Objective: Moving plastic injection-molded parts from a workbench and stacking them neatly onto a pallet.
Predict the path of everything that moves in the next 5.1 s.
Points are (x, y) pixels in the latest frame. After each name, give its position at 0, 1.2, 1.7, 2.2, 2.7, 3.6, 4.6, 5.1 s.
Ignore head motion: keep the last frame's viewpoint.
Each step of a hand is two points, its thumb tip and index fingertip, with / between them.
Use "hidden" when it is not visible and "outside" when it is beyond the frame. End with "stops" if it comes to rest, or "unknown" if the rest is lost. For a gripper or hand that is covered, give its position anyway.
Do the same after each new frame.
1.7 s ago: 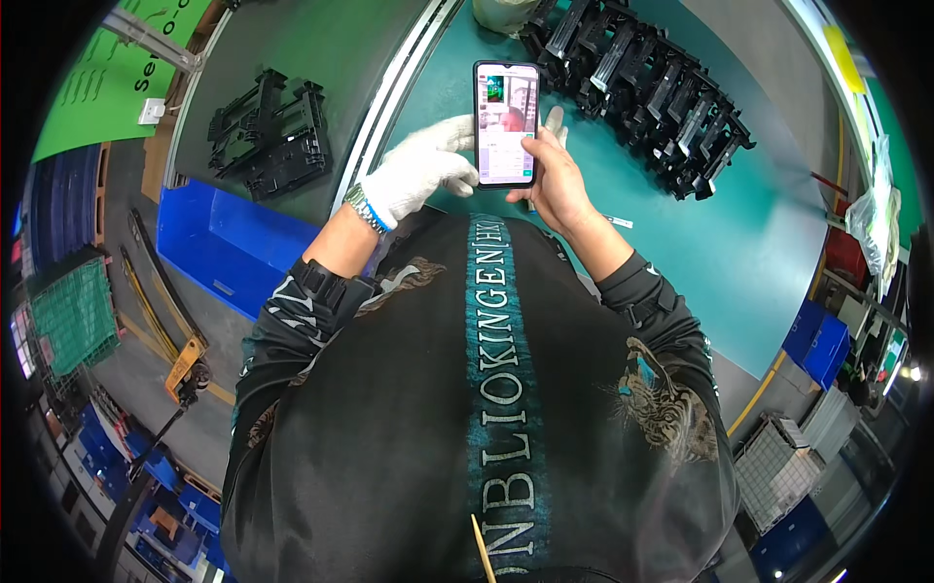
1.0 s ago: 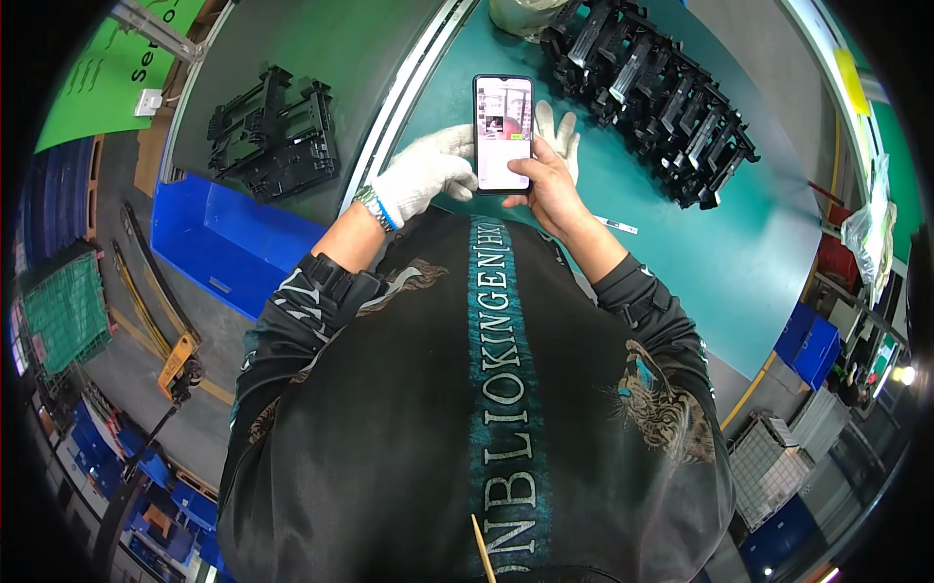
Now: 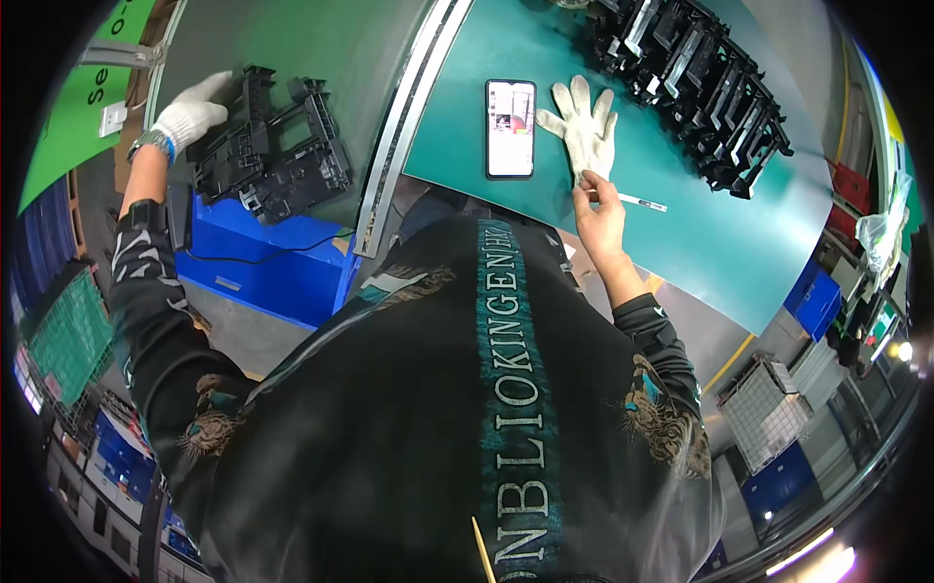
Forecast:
slim metal utility knife: (636, 201) (636, 201) (605, 186) (618, 196) (643, 208) (616, 185) (614, 164) (622, 188)
black molded plastic frame: (271, 146) (284, 179) (313, 196) (523, 244) (633, 295) (636, 268) (622, 255) (582, 246)
left hand: (219, 104)/(228, 66) (263, 166)/(249, 147) (284, 178)/(263, 150) (443, 201)/(425, 180) (543, 210)/(505, 189) (563, 197)/(511, 200) (527, 188)/(512, 161) (520, 143)/(488, 136)
right hand: (576, 191)/(584, 174) (605, 206)/(612, 189) (609, 193)/(610, 185) (599, 192)/(599, 180) (608, 203)/(606, 165) (600, 171)/(589, 157) (604, 158)/(598, 144) (620, 191)/(624, 184)

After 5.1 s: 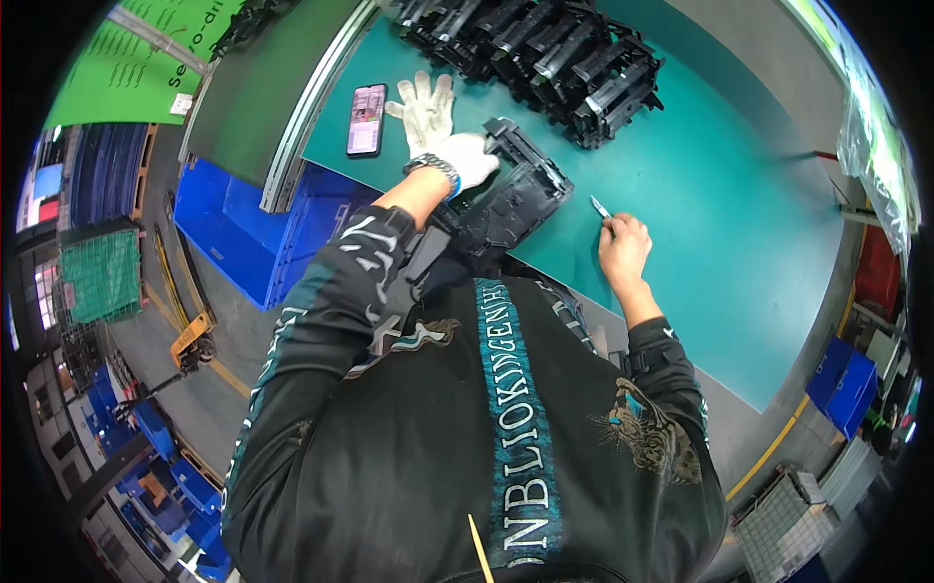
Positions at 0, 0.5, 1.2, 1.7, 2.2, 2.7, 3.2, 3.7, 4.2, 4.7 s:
slim metal utility knife: (604, 216) (627, 241) (627, 241) (627, 241) (627, 241) (627, 241) (648, 245) (607, 226) (620, 205) (620, 205)
black molded plastic frame: (504, 197) (533, 206) (683, 173) (663, 152) (651, 154) (769, 219) stops
black molded plastic frame: (251, 23) (251, 23) (251, 23) (251, 23) (251, 23) (251, 23) (251, 23) (251, 23) outside (386, 81)
left hand: (499, 163)/(477, 162) (525, 200)/(501, 177) (710, 170)/(695, 158) (662, 120)/(663, 101) (662, 119)/(655, 115) (464, 191)/(463, 177) (416, 235)/(414, 220) (319, 49)/(312, 42) outside (356, 67)/(366, 40)
right hand: (609, 228)/(613, 220) (559, 230)/(563, 222) (707, 186)/(687, 165) (678, 157)/(687, 163) (675, 152)/(681, 157) (684, 203)/(679, 201) (653, 266)/(660, 255) (615, 244)/(617, 230) (625, 243)/(632, 224) (567, 203)/(568, 189)

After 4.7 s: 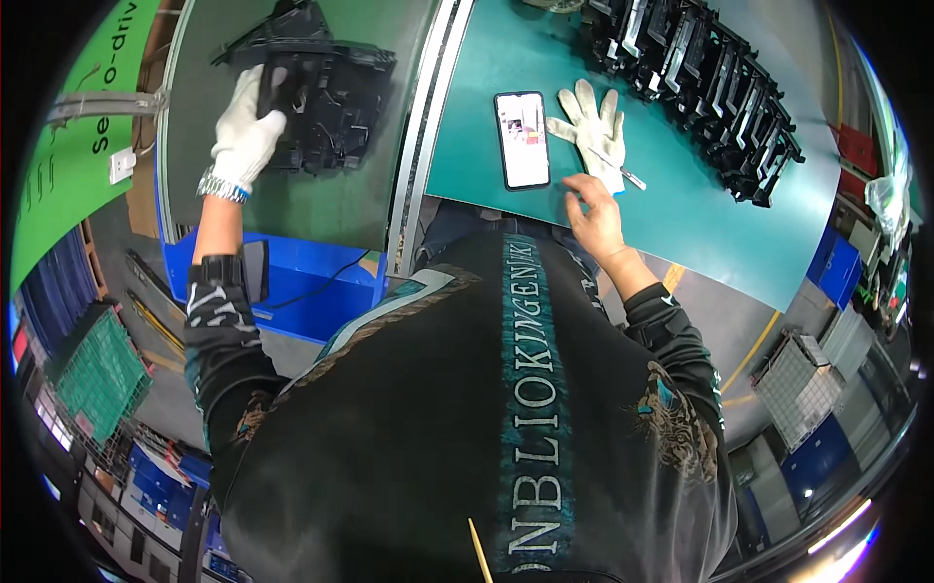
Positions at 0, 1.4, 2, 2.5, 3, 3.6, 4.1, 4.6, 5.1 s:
black molded plastic frame: (314, 95) (272, 98) (273, 101) (272, 110) (271, 116) (269, 123) (267, 132) (264, 137) (279, 126)
left hand: (277, 109)/(275, 68) (245, 124)/(251, 109) (245, 130)/(251, 116) (256, 143)/(251, 122) (246, 144)/(245, 127) (238, 151)/(248, 133) (232, 155)/(240, 139) (233, 160)/(239, 146) (251, 145)/(263, 132)
right hand: (570, 196)/(568, 181) (530, 176)/(554, 169) (540, 174)/(558, 170) (522, 170)/(560, 157) (522, 168)/(559, 157) (550, 159)/(554, 162) (529, 195)/(533, 173) (518, 191)/(527, 157) (575, 205)/(580, 184)

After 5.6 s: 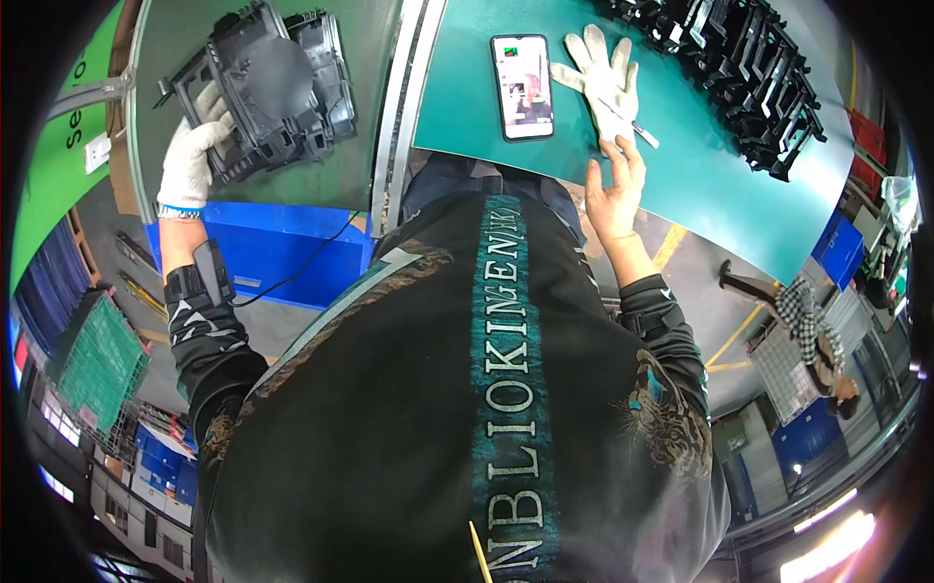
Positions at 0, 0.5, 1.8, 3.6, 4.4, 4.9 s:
slim metal utility knife: (629, 122) (629, 122) (629, 122) (452, 97) (533, 72) (635, 94)
black molded plastic frame: (266, 96) (257, 125) (362, 141) (395, 163) (412, 170) (369, 146)
left hand: (223, 121)/(233, 79) (209, 159)/(214, 113) (295, 164)/(294, 117) (331, 163)/(345, 143) (345, 166)/(350, 143) (306, 152)/(317, 133)
right hand: (594, 164)/(604, 143) (605, 175)/(615, 154) (512, 190)/(475, 106) (477, 121)/(461, 95) (538, 77)/(537, 70) (644, 109)/(647, 94)

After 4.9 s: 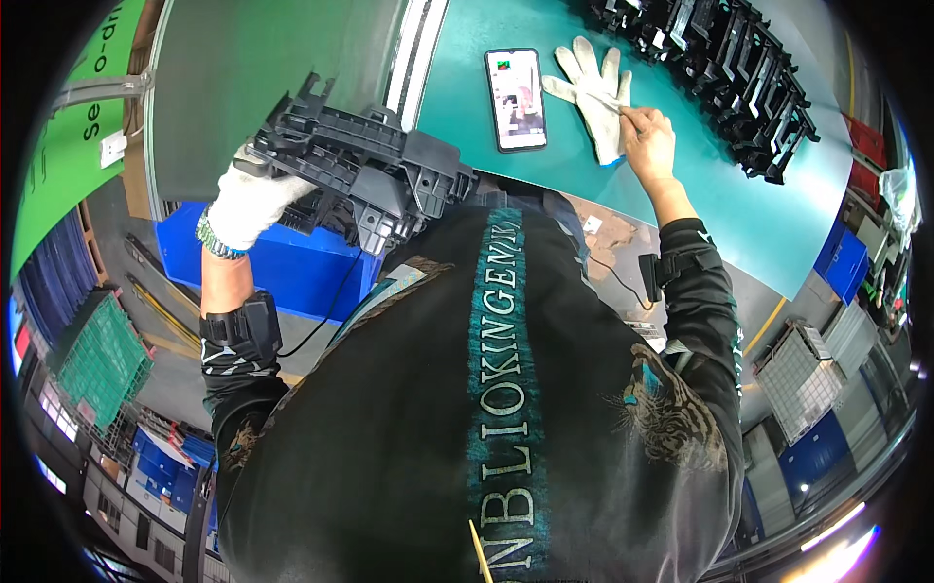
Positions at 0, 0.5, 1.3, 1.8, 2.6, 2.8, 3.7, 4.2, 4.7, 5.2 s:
slim metal utility knife: (616, 106) (565, 104) (454, 111) stops
black molded plastic frame: (362, 168) (549, 34) (544, 179) (765, 161) (668, 89) (667, 90) (672, 104) stops
black molded plastic frame: hidden hidden hidden hidden hidden hidden hidden hidden (141, 90) (125, 126)
left hand: (303, 174)/(313, 156) outside (304, 319)/(309, 305) (418, 231)/(422, 212) (620, 112)/(618, 99) (613, 111)/(610, 107) (421, 215)/(428, 191) (210, 132)/(205, 133) (159, 81)/(140, 74) (169, 126)/(151, 99)
right hand: (624, 121)/(625, 106) (601, 67)/(690, 15) (636, 199)/(617, 146) (750, 212)/(739, 175) (655, 109)/(654, 103) (658, 100)/(661, 89) (677, 147)/(671, 140) (619, 215)/(626, 212) (576, 277)/(588, 270) (552, 209)/(563, 200)

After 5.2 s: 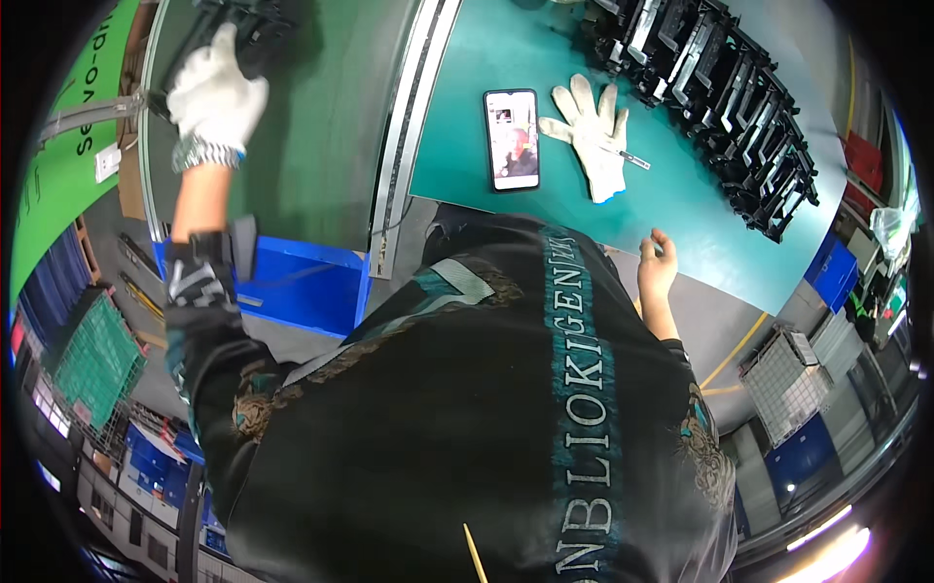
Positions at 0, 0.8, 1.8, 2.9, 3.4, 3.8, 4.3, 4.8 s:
black molded plastic frame: (241, 36) (281, 94) (307, 109) (310, 138) (392, 243) (599, 286) (801, 221) (777, 191)
left hand: (251, 70)/(229, 28) (226, 56)/(217, 47) (277, 80)/(266, 70) (275, 132)/(266, 122) (299, 193)/(306, 161) (438, 317)/(432, 221) (802, 227)/(797, 209) (785, 236)/(778, 222)
right hand: (645, 241)/(652, 233) (630, 229)/(637, 219) (626, 231)/(631, 222) (623, 219)/(627, 210) (476, 339)/(450, 214) (606, 340)/(642, 242) (786, 212)/(778, 196) (762, 181)/(754, 169)

